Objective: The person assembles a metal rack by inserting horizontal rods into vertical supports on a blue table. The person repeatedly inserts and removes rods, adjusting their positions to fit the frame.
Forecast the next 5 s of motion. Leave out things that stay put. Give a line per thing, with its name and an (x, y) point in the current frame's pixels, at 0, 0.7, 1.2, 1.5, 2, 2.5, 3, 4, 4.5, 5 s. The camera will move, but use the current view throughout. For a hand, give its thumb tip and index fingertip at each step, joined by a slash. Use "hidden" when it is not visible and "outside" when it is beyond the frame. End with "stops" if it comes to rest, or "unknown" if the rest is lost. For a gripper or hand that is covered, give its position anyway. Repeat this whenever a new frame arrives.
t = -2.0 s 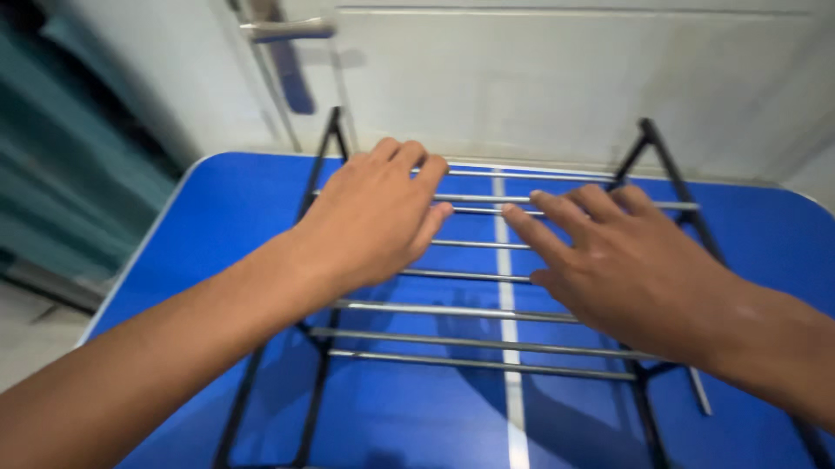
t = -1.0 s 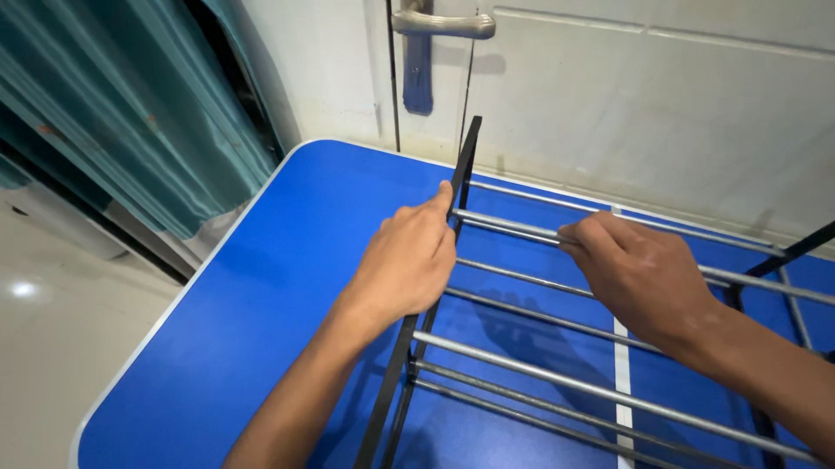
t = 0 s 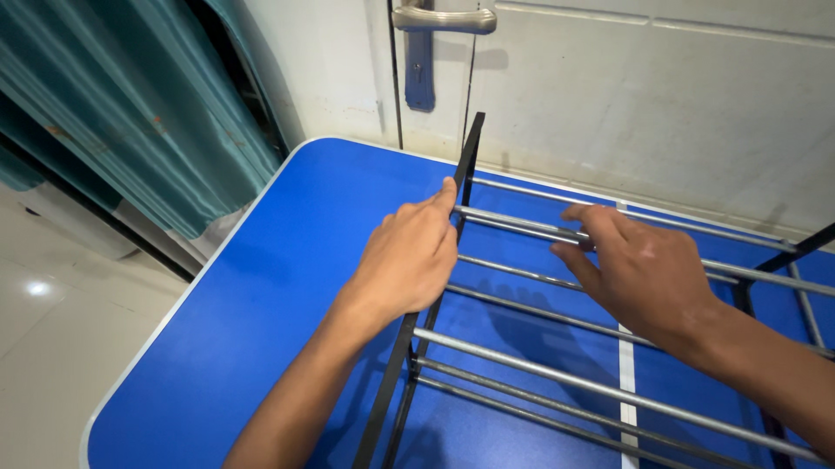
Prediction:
silver metal rod: (648, 251) (649, 252) (673, 241) (716, 231) outside outside outside outside outside outside
left hand: (444, 228)/(448, 174) (444, 231)/(448, 176) (481, 219)/(474, 213) (487, 200)/(473, 192) outside outside outside outside outside outside
right hand: (565, 249)/(578, 231) (567, 242)/(576, 239) (576, 237)/(586, 231) (645, 236)/(652, 217) outside outside outside outside outside outside

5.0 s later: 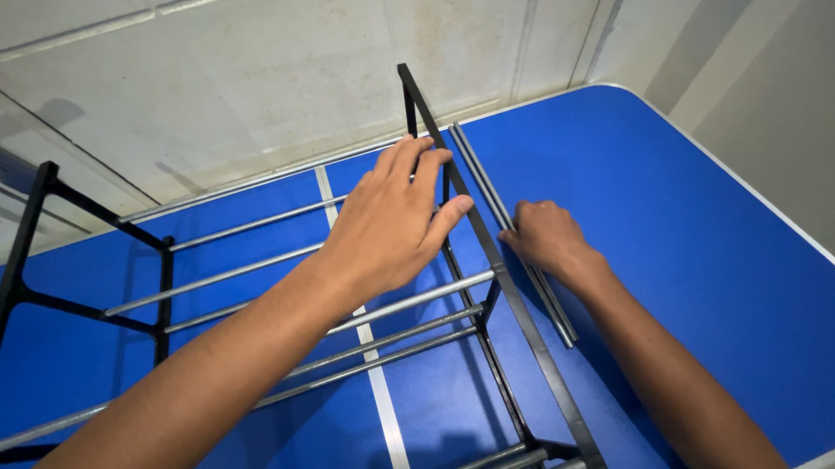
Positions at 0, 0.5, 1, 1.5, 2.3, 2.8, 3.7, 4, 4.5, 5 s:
silver metal rod: (509, 224) (509, 229) (509, 228) (509, 229) (494, 213) stops
silver metal rod: (334, 328) (334, 328) (334, 328) (334, 328) (334, 328) (334, 328) (334, 328) (312, 308) (317, 302) (326, 304)
left hand: (467, 203)/(441, 152) (470, 205)/(448, 157) (471, 208)/(445, 156) (473, 208)/(446, 157) (464, 184)/(441, 139) (253, 263)/(217, 192) outside outside outside outside
right hand: (501, 238)/(522, 229) (501, 238)/(514, 222) (503, 236)/(514, 220) (499, 236)/(512, 217) (517, 209)/(511, 142) (333, 288)/(282, 207) (120, 419)/(3, 422) (112, 409)/outside (123, 406)/(74, 390) (152, 400)/(122, 375)

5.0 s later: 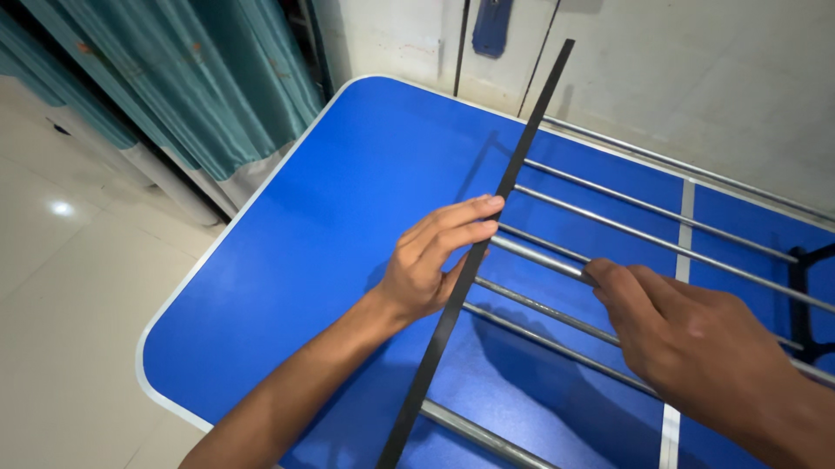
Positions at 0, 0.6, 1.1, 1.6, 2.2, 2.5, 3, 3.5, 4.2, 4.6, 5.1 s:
silver metal rod: (668, 315) (665, 314) (666, 322) (669, 306) (673, 299) (702, 306) (702, 306) (672, 304) (660, 302) (659, 303) (661, 257)
left hand: (491, 244)/(490, 225) (493, 245)/(490, 226) (492, 245)/(486, 224) (490, 243)/(487, 224) (460, 224)/(484, 204) (574, 296)/(609, 227) outside outside outside outside outside
right hand: (614, 316)/(606, 276) (616, 313)/(595, 266) (608, 315)/(605, 274) (607, 305)/(604, 263) (589, 315)/(587, 246) (612, 349)/(609, 258) outside outside outside outside outside

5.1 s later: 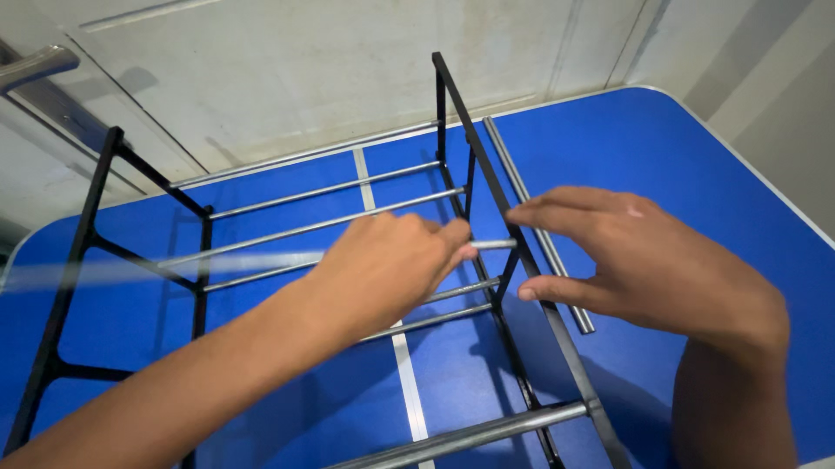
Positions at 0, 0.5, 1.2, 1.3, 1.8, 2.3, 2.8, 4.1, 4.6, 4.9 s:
silver metal rod: (267, 262) (385, 97) (601, 205) (588, 218) (556, 220) (547, 218) (543, 219) (527, 212) stops
silver metal rod: (398, 452) (398, 452) (398, 452) (398, 452) (398, 452) (398, 452) (398, 452) (398, 452) (267, 385) (279, 370)
black-framed metal rack: (333, 293) (333, 293) (333, 293) (333, 293) (333, 293) (333, 293) (333, 293) (333, 293) (333, 293) (297, 260)
left hand: (476, 257)/(446, 245) (459, 152)/(493, 115) (564, 235)/(572, 218) (541, 224)/(556, 216) (506, 223)/(538, 187) (513, 215)/(532, 179) (512, 218)/(536, 183) (536, 389)/(508, 355) (450, 368)/(448, 357) (492, 349)/(479, 330)
right hand: (520, 297)/(511, 218) (650, 206)/(650, 181) (619, 238)/(619, 223) (610, 250)/(609, 239) (575, 256)/(579, 243) (570, 257)/(566, 246) (569, 258)/(560, 241) (545, 267)/(526, 236) (505, 312)/(507, 254) (504, 296)/(500, 238)

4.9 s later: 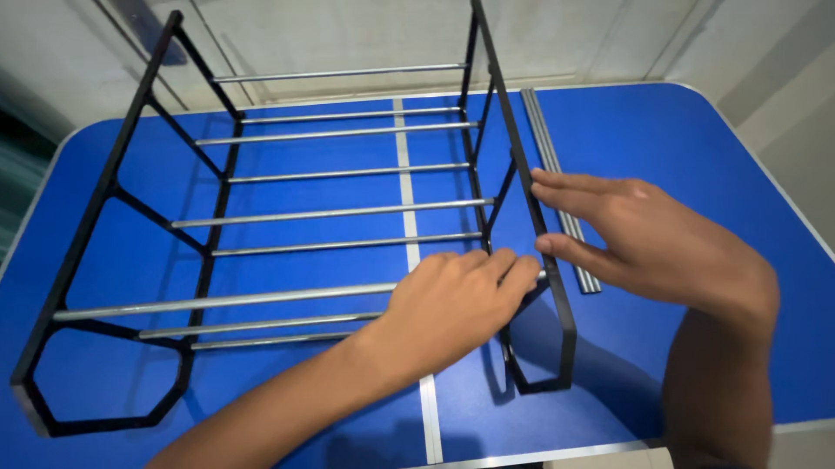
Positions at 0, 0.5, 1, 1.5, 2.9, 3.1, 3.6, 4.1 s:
silver metal rod: (313, 293) (325, 275) (312, 273) (316, 261) stops
left hand: (524, 294)/(515, 275) (531, 257)/(538, 239) (528, 257)/(538, 233) (523, 256)/(530, 237) (527, 252)/(549, 229) (527, 250)/(550, 229) (528, 249)/(551, 228) (529, 251)/(550, 220)
right hand: (542, 247)/(543, 194) (548, 213)/(544, 172) (551, 218)/(536, 171) (552, 225)/(533, 181) (588, 285)/(570, 218) (587, 286)/(572, 222) (577, 284)/(562, 211) (568, 281)/(558, 203)

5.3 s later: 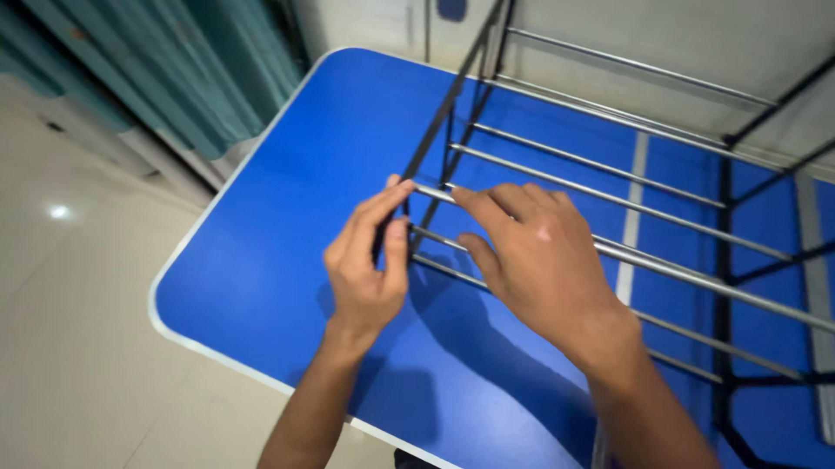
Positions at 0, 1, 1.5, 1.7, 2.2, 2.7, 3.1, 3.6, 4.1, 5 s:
silver metal rod: (613, 251) (589, 251) (610, 219) (644, 221) outside outside outside outside outside outside
black-framed metal rack: (613, 215) (593, 197) (603, 174) stops
left hand: (394, 219)/(401, 191) (379, 222)/(390, 196) (421, 251)/(408, 226) (405, 226)/(406, 218) (713, 207)/(776, 199) outside outside outside outside outside
right hand: (461, 243)/(458, 194) (439, 205)/(459, 206) (458, 250)/(425, 229) (490, 244)/(469, 217) outside outside outside outside outside outside

